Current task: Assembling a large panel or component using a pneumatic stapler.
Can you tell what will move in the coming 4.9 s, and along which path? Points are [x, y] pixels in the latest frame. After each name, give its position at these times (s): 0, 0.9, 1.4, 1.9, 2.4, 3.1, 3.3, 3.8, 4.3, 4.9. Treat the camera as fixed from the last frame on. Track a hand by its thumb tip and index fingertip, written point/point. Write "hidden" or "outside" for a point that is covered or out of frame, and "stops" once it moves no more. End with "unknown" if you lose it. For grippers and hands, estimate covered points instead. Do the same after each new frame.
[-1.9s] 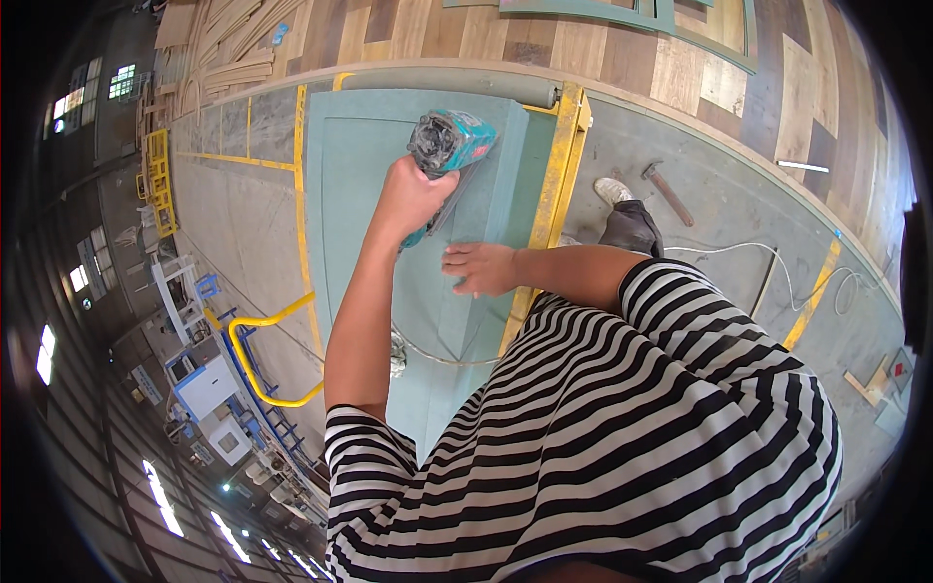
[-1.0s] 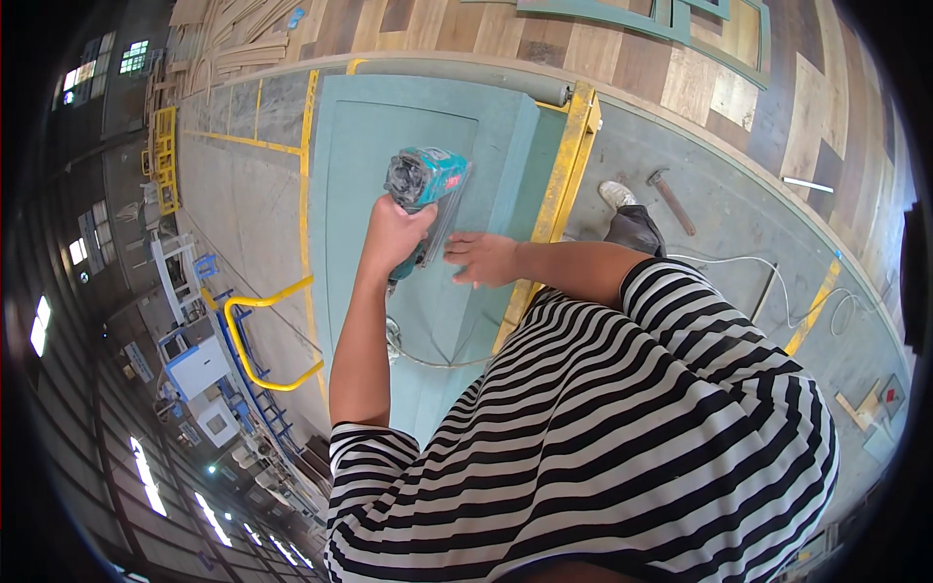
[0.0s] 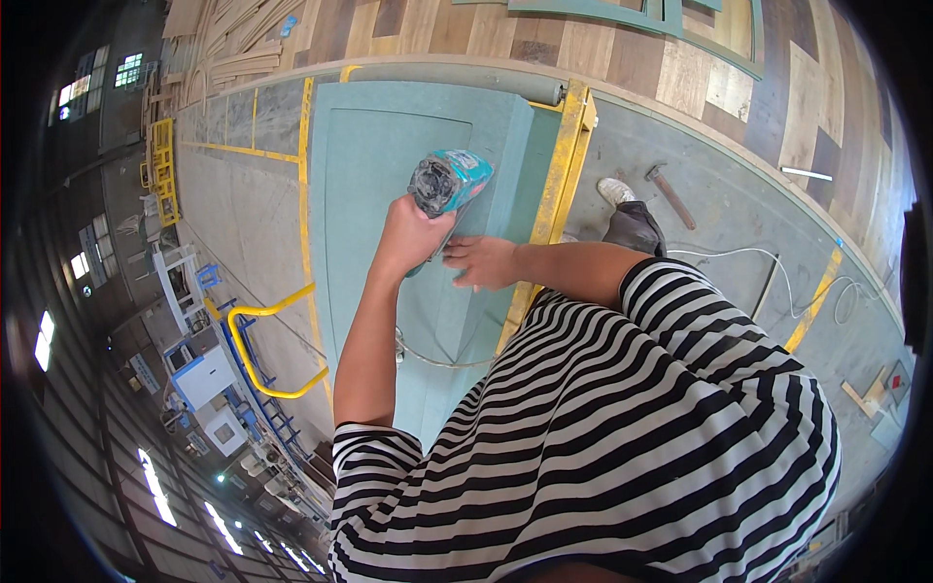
teal pneumatic stapler: [448, 189] [381, 284] [456, 387] [453, 404] [465, 428] [509, 456] [500, 459] [446, 461] [436, 453] [438, 434]
left hand: [449, 211]/[439, 215] [400, 296]/[396, 300] [465, 388]/[465, 384] [463, 404]/[462, 401] [474, 426]/[474, 421] [516, 454]/[521, 453] [504, 457]/[508, 454] [453, 461]/[459, 462] [443, 453]/[446, 455] [446, 436]/[450, 439]
right hand: [480, 290]/[459, 282] [482, 288]/[463, 282] [484, 283]/[473, 275] [492, 246]/[470, 245] [491, 247]/[471, 248] [464, 346]/[452, 348] [461, 362]/[448, 362] [459, 368]/[447, 365] stops

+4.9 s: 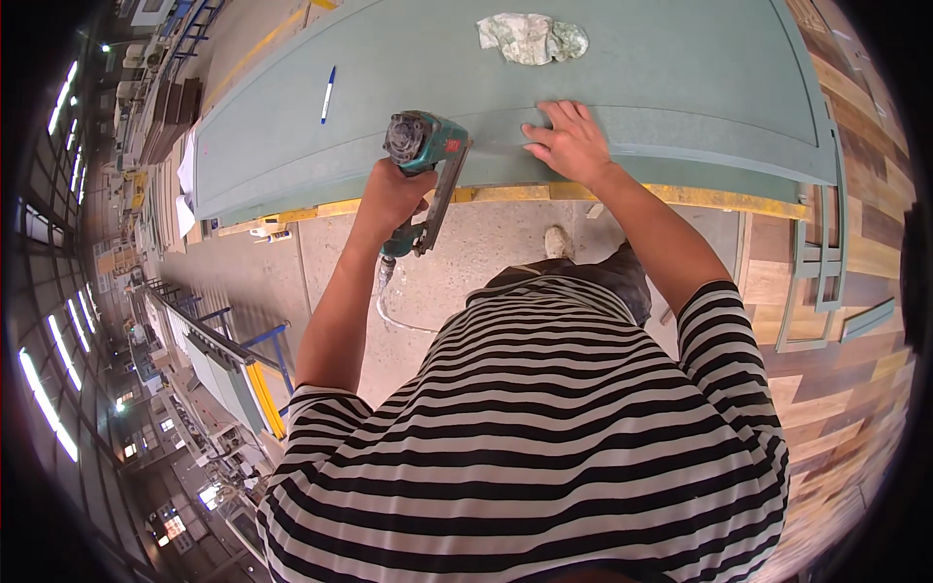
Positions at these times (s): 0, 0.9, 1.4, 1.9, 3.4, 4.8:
teal pneumatic stapler: [427, 160] [432, 152] [434, 125] [440, 123] [489, 123] [556, 131]
left hand: [434, 175]/[428, 183] [432, 165]/[422, 175] [438, 143]/[429, 150] [441, 143]/[432, 153] [491, 139]/[475, 155] [567, 148]/[556, 163]

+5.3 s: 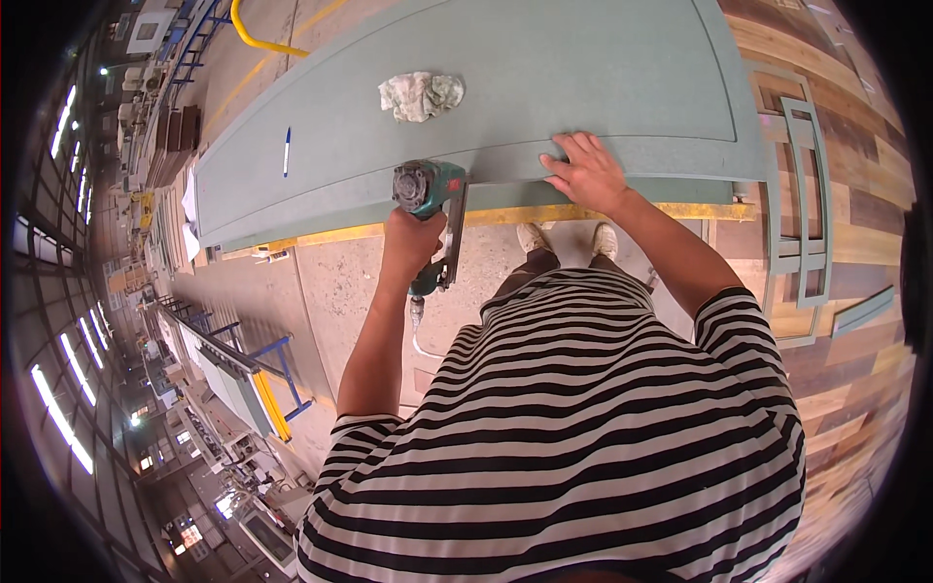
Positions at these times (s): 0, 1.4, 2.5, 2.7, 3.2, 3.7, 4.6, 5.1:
teal pneumatic stapler: [432, 204] [486, 194] [540, 189] [571, 169] [595, 152] [592, 170] [631, 153] [475, 280]
left hand: [441, 217]/[435, 230] [501, 207]/[490, 221] [552, 204]/[537, 219] [581, 188]/[563, 204] [595, 175]/[585, 182] [597, 189]/[581, 198] [632, 174]/[613, 180] [484, 302]/[471, 304]
right hand: [553, 180]/[544, 159] [592, 180]/[587, 155] [645, 182]/[645, 152] [684, 178]/[688, 147] [691, 180]/[696, 151] [690, 179]/[696, 153] [688, 179]/[701, 160] [646, 184]/[646, 151]

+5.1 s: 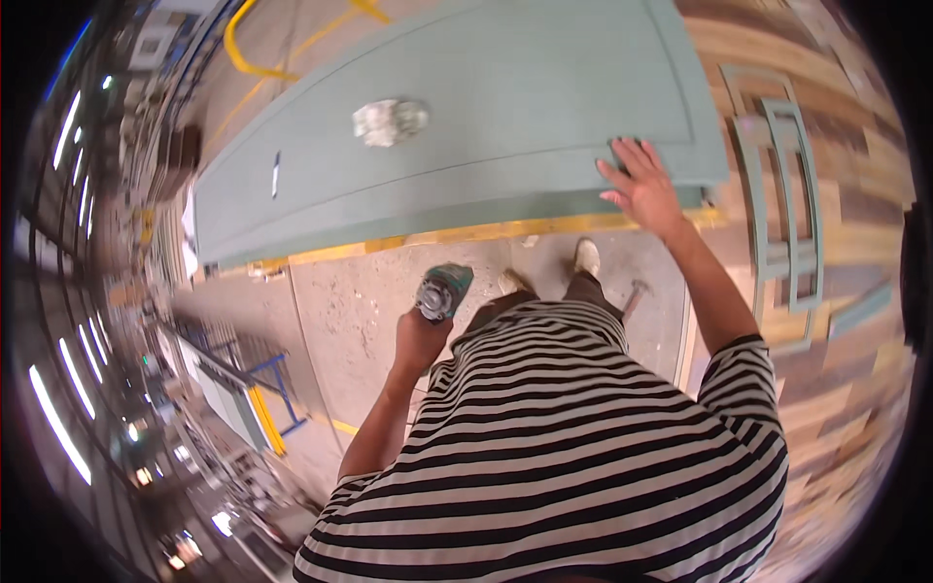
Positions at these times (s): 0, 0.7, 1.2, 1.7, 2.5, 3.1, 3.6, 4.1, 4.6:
teal pneumatic stapler: [443, 293] [374, 372] [302, 303] [289, 230] [310, 228] [310, 226] [303, 224] [304, 210] [289, 253]
left hand: [451, 314]/[440, 316] [380, 377]/[384, 383] [307, 310]/[312, 308] [292, 240]/[292, 245] [308, 240]/[307, 240] [308, 236]/[306, 238] [305, 234]/[304, 236] [304, 223]/[303, 226] [291, 261]/[293, 260]
right hand: [608, 197]/[606, 164] [415, 204]/[407, 185] [371, 216]/[368, 201] [358, 220]/[357, 209] [364, 225]/[356, 188] [371, 221]/[372, 187] stops

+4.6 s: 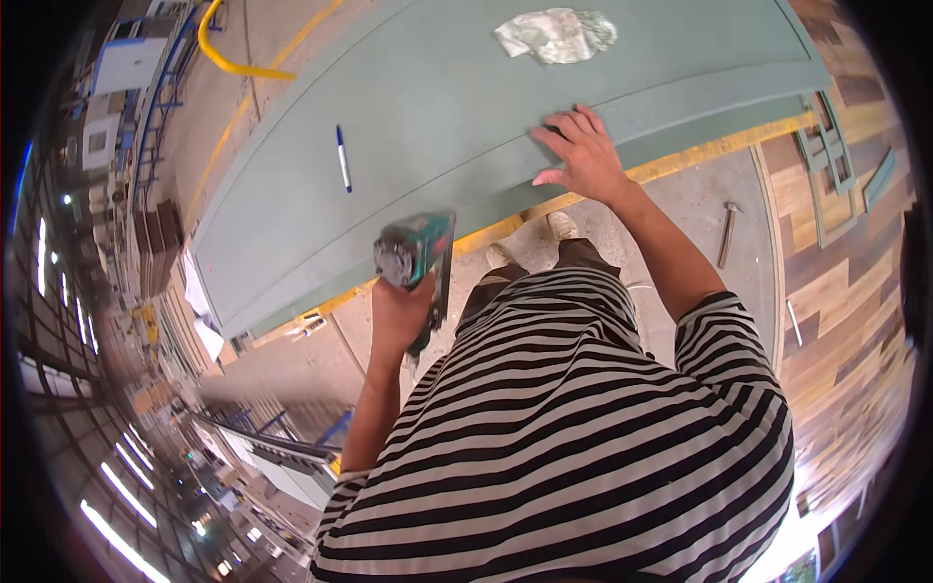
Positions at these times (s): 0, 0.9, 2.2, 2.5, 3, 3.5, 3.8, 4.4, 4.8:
teal pneumatic stapler: [417, 261] [367, 385] [279, 317] [282, 314] [280, 308] [271, 295] [272, 293] [273, 302] [287, 293]
left hand: [429, 271]/[425, 271] [374, 391]/[378, 394] [284, 326]/[288, 332] [287, 321]/[291, 327] [286, 317]/[288, 325] [277, 304]/[278, 312] [280, 303]/[280, 312] [279, 309]/[283, 316] [294, 301]/[296, 308]
right hand: [541, 180]/[535, 126] [382, 240]/[368, 227] [322, 279]/[315, 269] [322, 279]/[315, 267] [321, 280]/[313, 267] [319, 280]/[311, 267] [319, 279]/[311, 267] [370, 254]/[355, 237] [370, 255]/[358, 237]

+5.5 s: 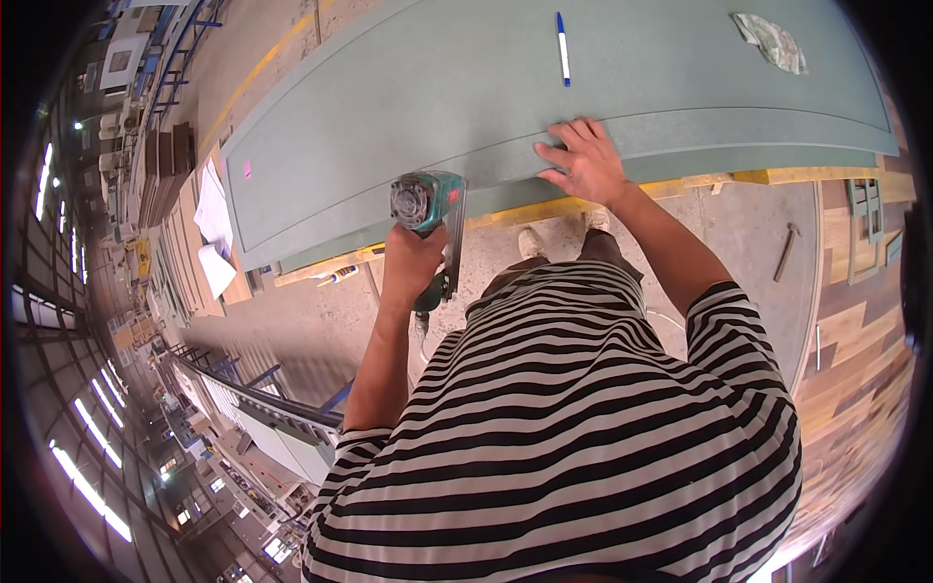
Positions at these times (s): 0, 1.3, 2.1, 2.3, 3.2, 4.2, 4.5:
teal pneumatic stapler: [429, 214] [470, 199] [511, 184] [514, 180] [557, 159] [619, 140] [642, 124]
left hand: [440, 228]/[436, 244] [484, 211]/[476, 222] [525, 198]/[513, 214] [529, 196]/[518, 207] [569, 181]/[555, 187] [629, 165]/[609, 170] [645, 150]/[629, 151]
right hand: [549, 175]/[543, 149] [602, 168]/[600, 136] unknown

